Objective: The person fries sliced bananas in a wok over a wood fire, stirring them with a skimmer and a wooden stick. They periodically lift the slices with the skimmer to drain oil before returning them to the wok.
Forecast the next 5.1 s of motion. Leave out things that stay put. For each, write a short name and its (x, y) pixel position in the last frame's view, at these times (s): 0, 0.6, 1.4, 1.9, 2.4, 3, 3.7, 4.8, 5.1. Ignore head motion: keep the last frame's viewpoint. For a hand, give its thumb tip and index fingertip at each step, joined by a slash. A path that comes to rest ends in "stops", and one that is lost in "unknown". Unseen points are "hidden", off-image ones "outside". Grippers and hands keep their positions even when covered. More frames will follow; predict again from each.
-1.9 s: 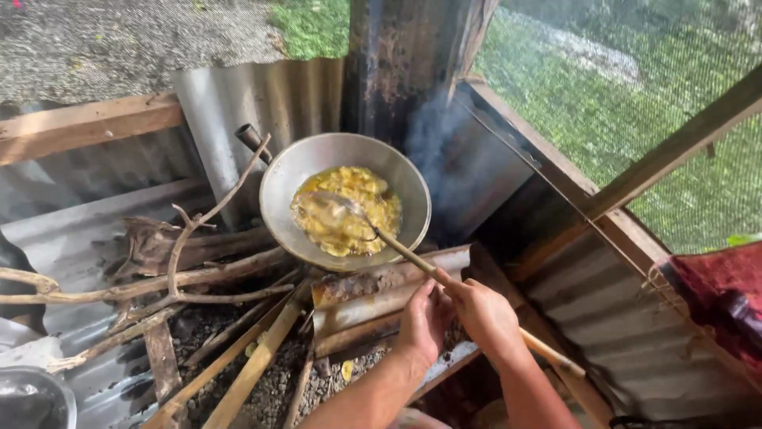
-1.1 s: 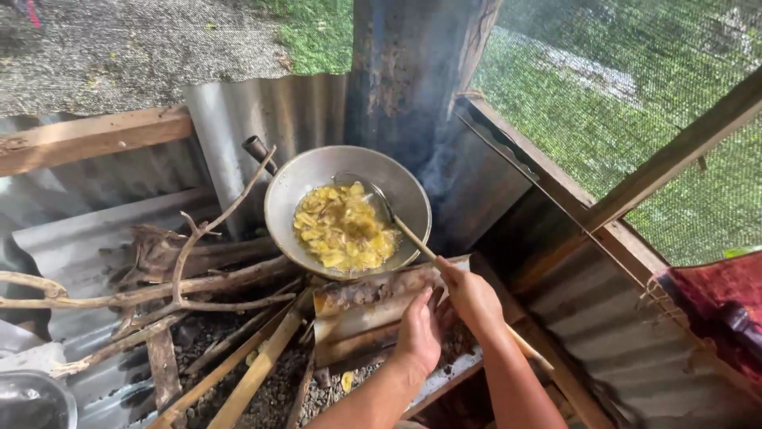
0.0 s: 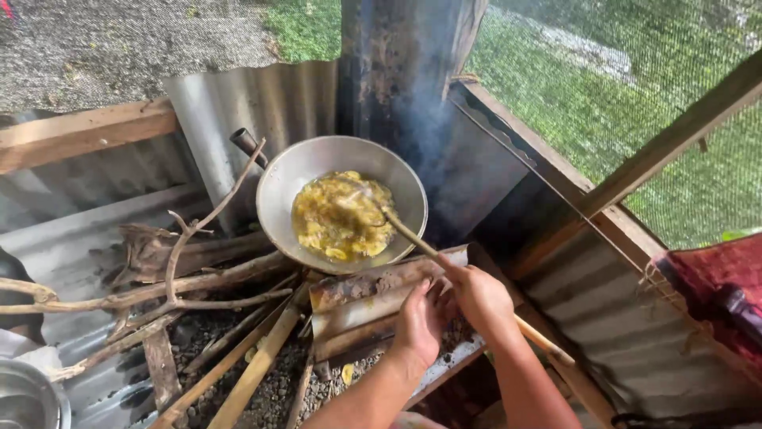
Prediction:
wire skimmer with wooden handle: (414, 238) (413, 204) (412, 260) (430, 238) (405, 227) (416, 255) (417, 209) (410, 244) (419, 258)
left hand: (424, 282)/(441, 274) (420, 264)/(427, 253) (448, 280)/(453, 276) (450, 285)/(454, 269) (441, 284)/(426, 285) (451, 294)/(458, 281) (436, 287)/(437, 287) (447, 293)/(437, 288) (460, 322)/(447, 298)
right hand: (452, 278)/(440, 259) (442, 237)/(437, 219) (466, 300)/(449, 286) (461, 276)/(447, 255) (440, 261)/(430, 241) (466, 294)/(452, 270) (439, 239)/(435, 226) (453, 304)/(451, 269) (459, 332)/(454, 297)

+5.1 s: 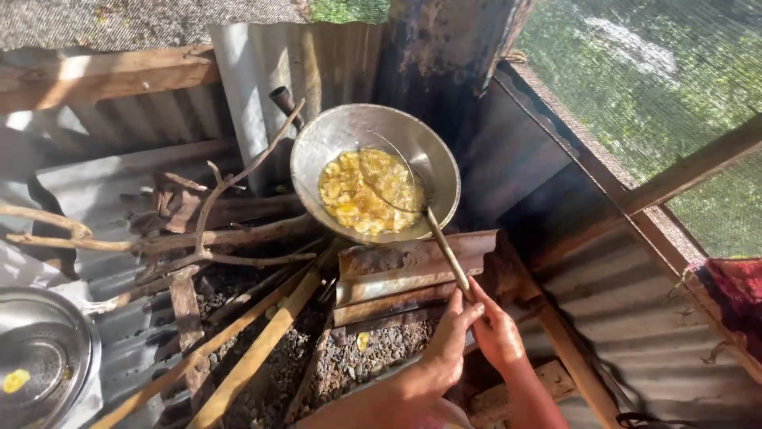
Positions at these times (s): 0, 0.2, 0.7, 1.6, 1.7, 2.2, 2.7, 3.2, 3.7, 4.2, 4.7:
wire skimmer with wooden handle: (441, 238) (444, 242) (448, 236) (461, 230) (461, 230) (460, 227) (466, 225) (465, 227) (448, 230) (443, 232) (447, 237)
short dark firewood stick: (250, 296) (250, 296) (250, 296) (256, 276) (262, 280) (269, 272) (254, 270) stops
thin crooked brown stick: (314, 357) (314, 357) (314, 357) (314, 357) (314, 357) (314, 357) (314, 357) (339, 341) (349, 317) (316, 313) (316, 313)
left hand: (480, 305)/(466, 281) (477, 311)/(462, 290) (249, 301)/(251, 295) (241, 296)/(238, 297) (252, 299)/(245, 299) (260, 294)/(257, 289) (279, 322)/(280, 324) (336, 371)/(329, 360) (347, 345)/(339, 340) (294, 322)/(287, 308) (189, 279)/(176, 261)
right hand: (472, 315)/(471, 281) (475, 313)/(473, 283) (486, 302)/(486, 277) (508, 297)/(508, 268) (508, 296)/(506, 268) (503, 287)/(501, 259) (505, 285)/(506, 259) (504, 288)/(504, 260) (489, 292)/(491, 264) (484, 290)/(485, 263) (489, 296)/(489, 267)

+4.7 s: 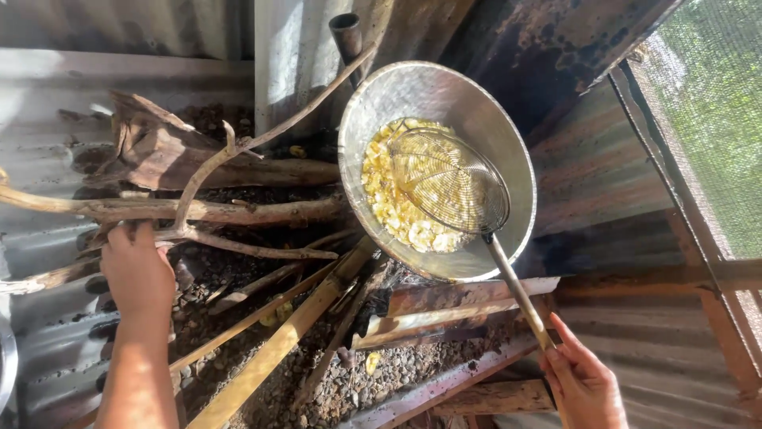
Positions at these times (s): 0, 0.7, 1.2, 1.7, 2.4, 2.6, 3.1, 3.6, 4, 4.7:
wire skimmer with wooden handle: (506, 267) (499, 260) (487, 254) (496, 258) (515, 246) (498, 248) (524, 235) (537, 220) (540, 237) (526, 295)
pale branch with broken white end: (79, 269) (97, 275) (110, 275) (97, 304) (163, 368) stops
left hand: (165, 250)/(148, 224) (157, 258)/(160, 241) (177, 250)/(176, 240) (155, 290)/(150, 269) (407, 416)/(410, 393) (418, 417)/(422, 397) (437, 394)/(435, 379) (523, 314)/(494, 290) (558, 330)/(514, 293) (582, 381)/(550, 322)
right hand: (548, 357)/(554, 320) (544, 352)/(549, 317) (535, 349)/(540, 310) (538, 349)/(545, 310) (538, 298)/(536, 271) (530, 297)/(526, 273) (552, 284)/(548, 259) (554, 275)/(552, 251) (557, 294)/(554, 263) (569, 356)/(558, 323)

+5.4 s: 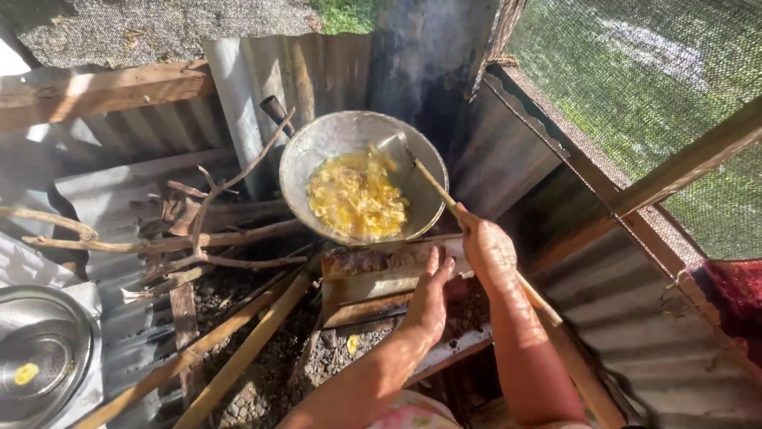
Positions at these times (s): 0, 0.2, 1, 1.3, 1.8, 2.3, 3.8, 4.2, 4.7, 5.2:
wire skimmer with wooden handle: (441, 191) (423, 210) (451, 204) (426, 207) (418, 208) (424, 236) (431, 216) (428, 211) (427, 208) (435, 245)
left hand: (452, 261)/(435, 250) (444, 257)/(427, 250) (444, 265)/(445, 255) (445, 266)/(431, 265) (432, 259)/(433, 250) (442, 269)/(451, 259) (447, 270)/(445, 257) (446, 277)/(444, 261) (450, 287)/(448, 269) (462, 312)/(463, 296)
right hand: (466, 223)/(459, 209) (443, 237)/(437, 220) (480, 249)/(471, 226) (452, 240)/(446, 220) (457, 253)/(451, 232) (469, 278)/(456, 255) (468, 262)/(458, 236) (459, 249)/(452, 230) (458, 266)/(452, 235) (462, 330)/(466, 296)

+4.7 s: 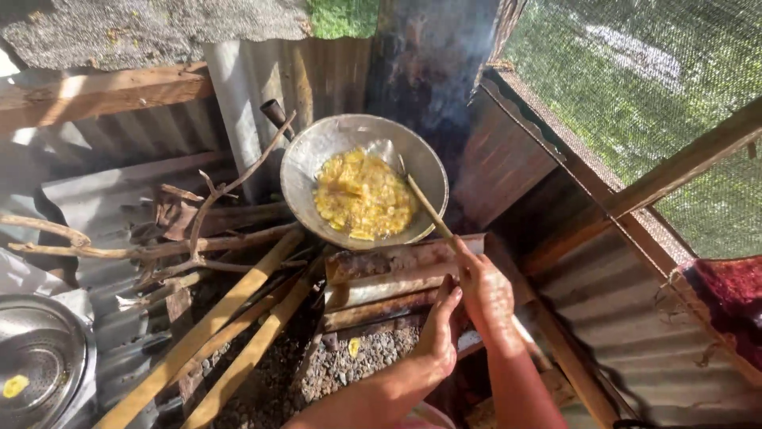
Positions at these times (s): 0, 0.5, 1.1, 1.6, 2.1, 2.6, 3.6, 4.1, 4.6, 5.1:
wire skimmer with wooden handle: (431, 212) (437, 248) (454, 254) (449, 251) (455, 252) (453, 255) (468, 248) (454, 249) (446, 244) (441, 237)
left hand: (457, 291)/(452, 272) (463, 314)/(463, 298) (489, 321)/(494, 302) (486, 321)/(494, 309) (486, 322)/(478, 309) (483, 325)/(476, 313) (499, 324)/(486, 314) (506, 320)/(495, 319) (518, 389)/(517, 370) (494, 315)/(486, 284)
right hand: (463, 269)/(456, 239) (465, 332)/(469, 298) (493, 337)/(489, 300) (490, 341)/(490, 301) (485, 343)/(489, 299) (484, 345)/(489, 302) (494, 338)/(506, 293) (503, 339)/(507, 302) (505, 296)/(495, 264) (491, 282)/(477, 253)

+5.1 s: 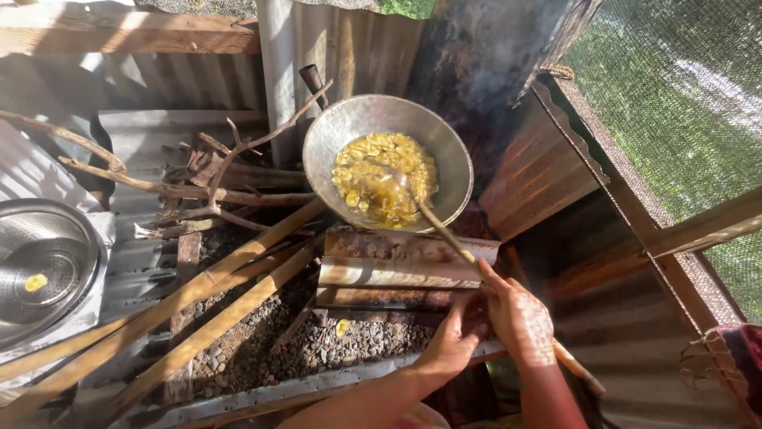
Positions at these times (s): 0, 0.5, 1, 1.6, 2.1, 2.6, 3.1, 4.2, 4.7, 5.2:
wire skimmer with wooden handle: (448, 236) (440, 223) (436, 231) (473, 194) (459, 185) (453, 216) (432, 209) (454, 222) (442, 206) (456, 194)
left hand: (486, 329)/(485, 295) (484, 322)/(467, 274) (481, 319)/(470, 279) (481, 311)/(458, 272) (479, 310)/(461, 276) (478, 308)/(462, 271) (463, 271)/(441, 248) (480, 293)/(461, 273) (473, 289)/(456, 259) (468, 276)/(450, 254)
right hand: (489, 294)/(481, 260) (477, 285)/(472, 253) (474, 289)/(465, 255) (500, 246)/(496, 218) (480, 219)/(475, 199) (487, 263)/(480, 236) (465, 267)/(464, 233) (479, 273)/(474, 241) (465, 259)/(466, 227) (474, 243)/(473, 214)

